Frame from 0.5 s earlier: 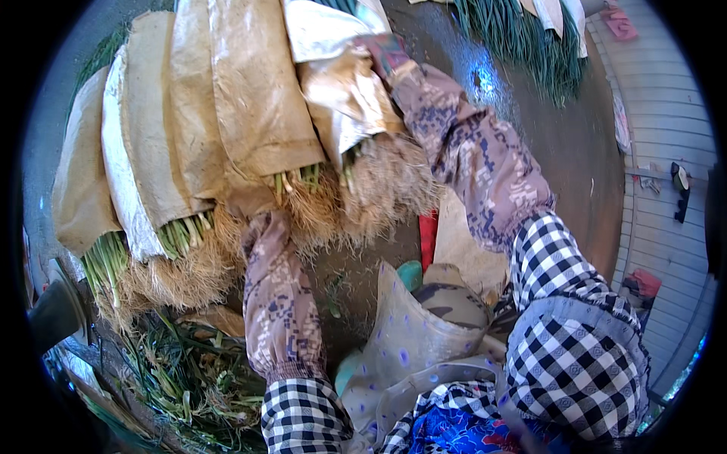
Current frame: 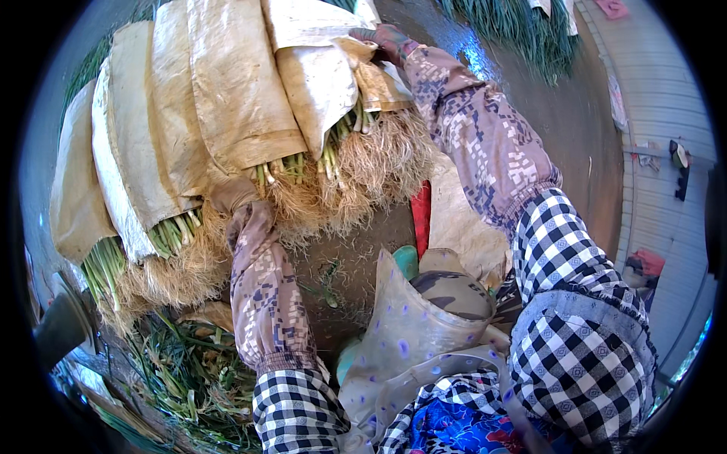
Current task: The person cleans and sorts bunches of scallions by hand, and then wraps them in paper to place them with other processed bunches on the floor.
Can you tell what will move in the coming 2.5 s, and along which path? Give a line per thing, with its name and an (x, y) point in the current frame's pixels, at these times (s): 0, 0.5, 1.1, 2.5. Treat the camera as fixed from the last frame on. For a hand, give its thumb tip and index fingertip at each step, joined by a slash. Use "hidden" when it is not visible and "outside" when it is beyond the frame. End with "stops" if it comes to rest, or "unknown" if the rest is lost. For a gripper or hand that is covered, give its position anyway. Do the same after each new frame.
white wrapping sheet: (316, 66) (324, 80) (334, 57) (319, 77)
printed wrapping sheet with green stripe: (379, 75) (421, 47) stops
bunch of scallions: (358, 127) (358, 127) (393, 98) (349, 122)
left hand: (241, 185)/(240, 175) (235, 203)/(237, 192) (247, 189)/(251, 177) (229, 218)/(233, 206)
right hand: (352, 32)/(354, 35) (388, 166)/(416, 130) (383, 175)/(386, 157) (366, 70)/(364, 67)

